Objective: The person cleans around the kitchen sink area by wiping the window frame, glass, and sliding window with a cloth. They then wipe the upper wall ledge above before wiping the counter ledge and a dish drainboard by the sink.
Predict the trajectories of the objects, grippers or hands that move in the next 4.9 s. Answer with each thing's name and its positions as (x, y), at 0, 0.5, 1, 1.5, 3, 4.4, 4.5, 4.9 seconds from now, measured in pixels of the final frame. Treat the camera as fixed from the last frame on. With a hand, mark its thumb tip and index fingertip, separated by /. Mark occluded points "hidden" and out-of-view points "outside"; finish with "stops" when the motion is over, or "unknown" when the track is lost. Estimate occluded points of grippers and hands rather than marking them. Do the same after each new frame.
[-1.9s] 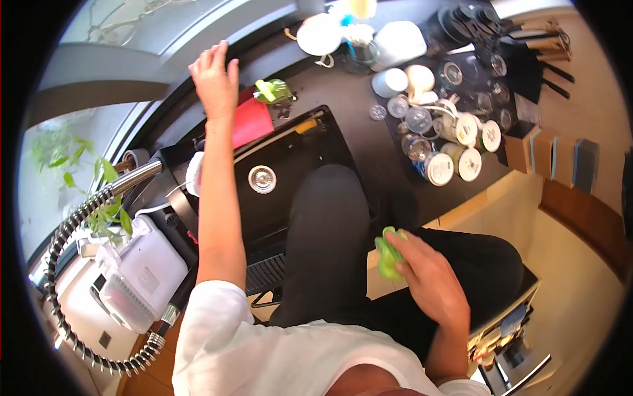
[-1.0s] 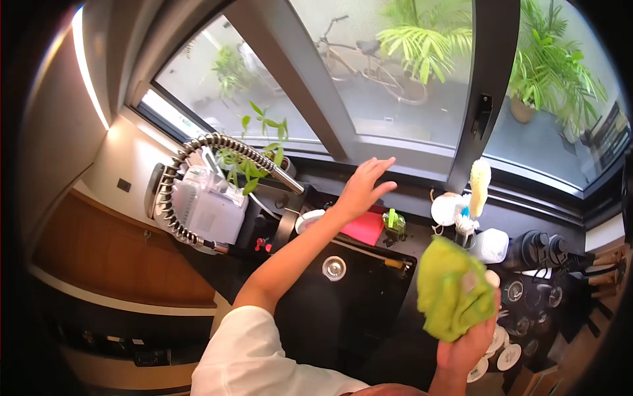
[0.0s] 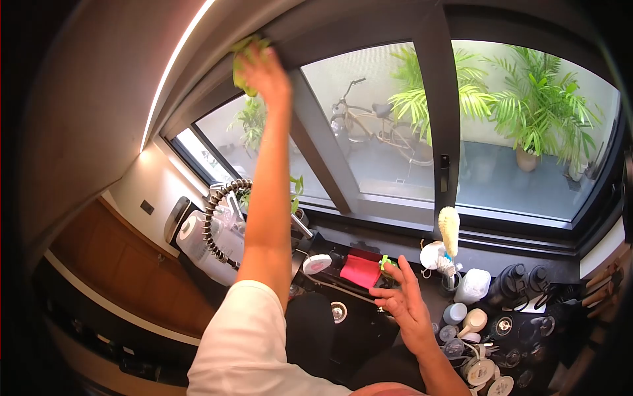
green cleaning cloth: (249, 61) (276, 34) (289, 22) (306, 8) (227, 81) (447, 32) (472, 13) (532, 27)
left hand: (270, 49)/(249, 43) (296, 48)/(286, 23) (299, 35)/(279, 11) (278, 7)/outside (220, 70)/(220, 68) (439, 4)/outside (458, 7)/outside (491, 26)/outside
right hand: (389, 299)/(401, 259) (414, 29)/outside (404, 21)/outside (408, 22)/outside (400, 34)/outside outside outside (551, 24)/(556, 4)

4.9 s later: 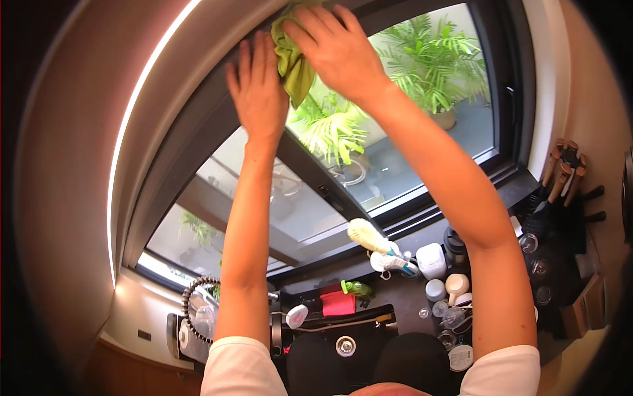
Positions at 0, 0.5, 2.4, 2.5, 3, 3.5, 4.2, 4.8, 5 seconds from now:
green cleaning cloth: (293, 57) (366, 7) hidden (544, 22) hidden hidden (525, 48) (471, 0) (506, 9)
left hand: (285, 71)/(271, 37) (342, 48)/(337, 9) (412, 38)/outside (413, 38)/outside unknown
right hand: (308, 36)/(304, 12) outside unknown

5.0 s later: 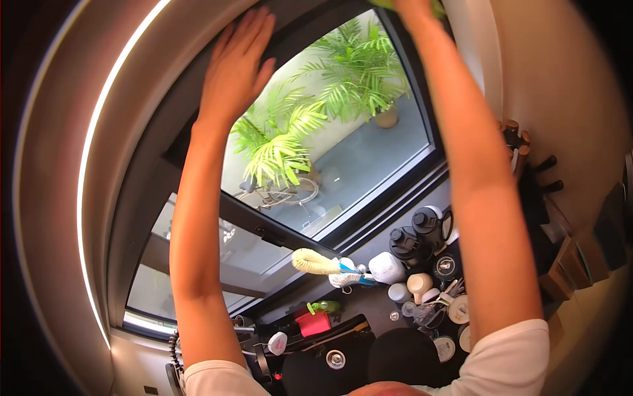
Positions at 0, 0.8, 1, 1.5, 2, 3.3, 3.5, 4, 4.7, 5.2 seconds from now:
green cleaning cloth: (410, 6) (230, 82) (213, 105) (186, 152) (251, 214) (289, 217) (282, 219) (300, 238) (347, 207) (346, 218)
glass holder with bottle brushes: (344, 270) (344, 270) (344, 270) (344, 270) (344, 270) (344, 270) (344, 270) (344, 270) (344, 270) (357, 269)
dark-framed window sash: (235, 247) (235, 247) (235, 247) (235, 247) (235, 247) (235, 247) (224, 240) (226, 236) (229, 271) (237, 282)
left hand: (269, 60)/(269, 17) (169, 162)/(150, 133) (173, 160)/(157, 133) (163, 165)/(164, 133) (165, 165)/(168, 135) (168, 165)/(163, 137) (168, 165)/(163, 137) (170, 164)/(163, 136) (312, 296)/(307, 288) (381, 284)/(357, 280)
right hand: outside (212, 84)/(199, 85) (310, 13)/outside (186, 144)/(188, 129) (247, 212)/(244, 193) (269, 212)/(265, 215) (267, 215)/(263, 214) (287, 226)/(280, 223) (335, 181)/(325, 168) (328, 197)/(320, 179)

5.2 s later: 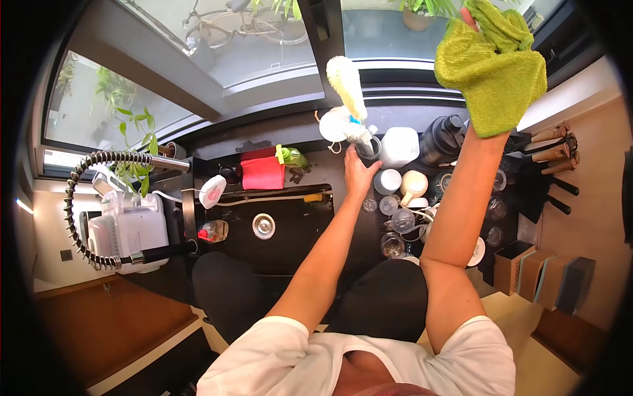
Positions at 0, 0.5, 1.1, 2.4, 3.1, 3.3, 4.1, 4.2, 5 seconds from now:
green cleaning cloth: (492, 69) (448, 64) (331, 89) (345, 69) (345, 68) (344, 75) (331, 106) (327, 104) (399, 59)
glass holder with bottle brushes: (359, 131) (354, 150) (347, 179) (347, 173) stops
white lidded cup: (334, 125) (334, 125) (334, 125) (327, 121) (344, 119) (354, 119) (342, 124) stops
dark-framed window sash: (252, 40) (254, 50) (254, 26) (253, 56) (258, 57) (259, 53) (253, 32) (255, 29) (249, 14)
left hand: (379, 163)/(354, 143) (369, 178)/(352, 162) (366, 203)/(354, 192) (330, 128)/(325, 130) (346, 129)/(332, 114) (353, 132)/(341, 112) (333, 117)/(338, 116) (333, 122)/(327, 116) (333, 108)/(340, 95)
right hand: (509, 35)/(494, 11) (471, 40)/(453, 16) (341, 64)/(342, 46) (351, 50)/(359, 39) (353, 53)/(357, 40) (346, 59)/(351, 49) (341, 83)/(338, 75) (341, 81)/(337, 73) (403, 43)/(416, 35)

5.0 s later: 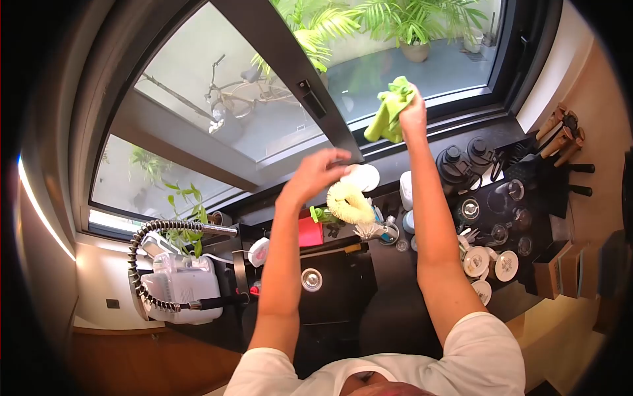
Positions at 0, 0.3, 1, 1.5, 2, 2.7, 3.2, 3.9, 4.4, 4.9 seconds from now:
green cleaning cloth: (391, 111) (412, 95) (410, 82) (458, 15) outside outside (517, 3) (528, 22) (501, 56) (495, 93)
left hand: (343, 171)/(347, 158) (365, 55)/(380, 30) outside outside outside unknown
right hand: (389, 96)/(398, 83) (424, 75)/(416, 72) (399, 70)/(428, 67) (438, 3)/outside outside outside outside (518, 2)/outside (500, 54)/(514, 56) (494, 86)/(494, 89)

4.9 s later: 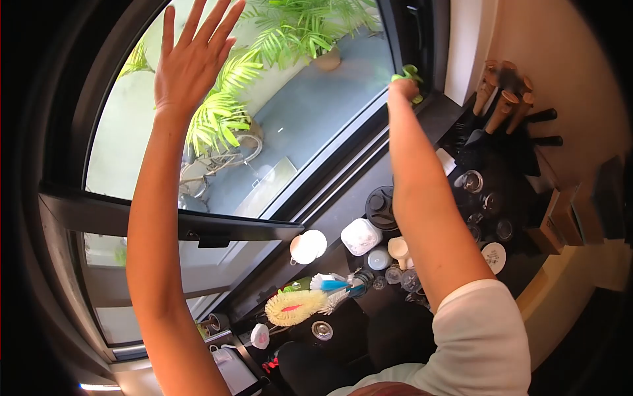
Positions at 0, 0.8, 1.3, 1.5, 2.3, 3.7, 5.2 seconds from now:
green cleaning cloth: (408, 81) (360, 123) (333, 147) (308, 172) hidden (256, 76) (261, 208)
right hand: (403, 75)/(406, 78) (351, 116)/(369, 126) (329, 148)/(340, 155) (299, 169)/(307, 171) unknown

